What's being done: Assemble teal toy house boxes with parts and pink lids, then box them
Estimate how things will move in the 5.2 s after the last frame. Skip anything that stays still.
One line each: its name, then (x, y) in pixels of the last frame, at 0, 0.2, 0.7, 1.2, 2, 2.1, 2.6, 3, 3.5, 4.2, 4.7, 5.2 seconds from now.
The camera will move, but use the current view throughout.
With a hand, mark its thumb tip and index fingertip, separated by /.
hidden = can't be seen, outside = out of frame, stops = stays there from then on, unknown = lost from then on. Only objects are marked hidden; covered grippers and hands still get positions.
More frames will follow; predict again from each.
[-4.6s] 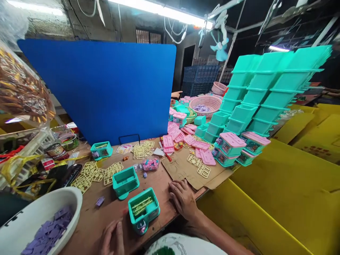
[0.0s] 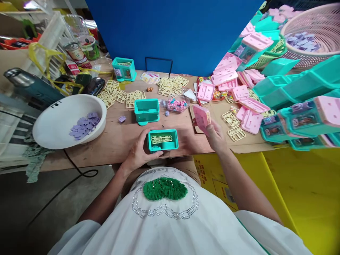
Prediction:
teal toy house box: (163, 141) (162, 139) (163, 138) (162, 132) (163, 134) (163, 133) (162, 133) (161, 134) (159, 136) (160, 137) (162, 138) (162, 138)
pink plastic lid: (202, 118) (199, 117) (187, 128) (187, 128) (192, 126) (195, 125) (199, 117) (174, 122) (161, 129) (159, 130) (163, 129) (162, 129)
cream plastic part frames: (161, 139) (161, 139) (162, 135) (160, 129) (159, 129) (159, 130) (159, 130) (159, 130) hidden hidden hidden hidden
left hand: (163, 152)/(156, 130) (161, 148)/(155, 126) (154, 134)/(154, 137) (152, 129)/(153, 132) (153, 130)/(159, 123) (155, 129)/(159, 123) (159, 149)/(147, 123) (158, 147)/(150, 123) (158, 147)/(152, 121) (158, 147)/(152, 122) (156, 128)/(155, 123) (156, 128)/(155, 121)
right hand: (208, 125)/(195, 114) (201, 124)/(193, 112) (183, 134)/(188, 120) (184, 135)/(189, 118) (188, 134)/(195, 116) (190, 134)/(197, 115) (199, 125)/(198, 109) (171, 135)/(169, 111) (161, 141)/(154, 122) (159, 143)/(151, 124) (179, 126)/(178, 109) (182, 117)/(171, 112)

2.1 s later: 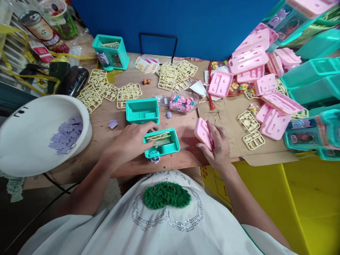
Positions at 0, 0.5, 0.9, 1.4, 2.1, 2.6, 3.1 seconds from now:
teal toy house box: (163, 144) (162, 143) (160, 145) (159, 148) (159, 148) (161, 153) (162, 153)
pink plastic lid: (203, 133) (211, 126) (178, 138) (160, 145) (158, 146) (163, 142) (162, 141)
left hand: (153, 139)/(158, 130) (158, 162)/(144, 131) (157, 160)/(147, 131) (158, 159)/(149, 129) (157, 159)/(149, 130) (153, 144)/(153, 132) (154, 143)/(152, 129)
right hand: (197, 143)/(208, 120) (210, 139)/(211, 115) (174, 156)/(171, 121) (160, 159)/(151, 134) (158, 161)/(148, 138) (184, 142)/(184, 115) (189, 134)/(174, 121)

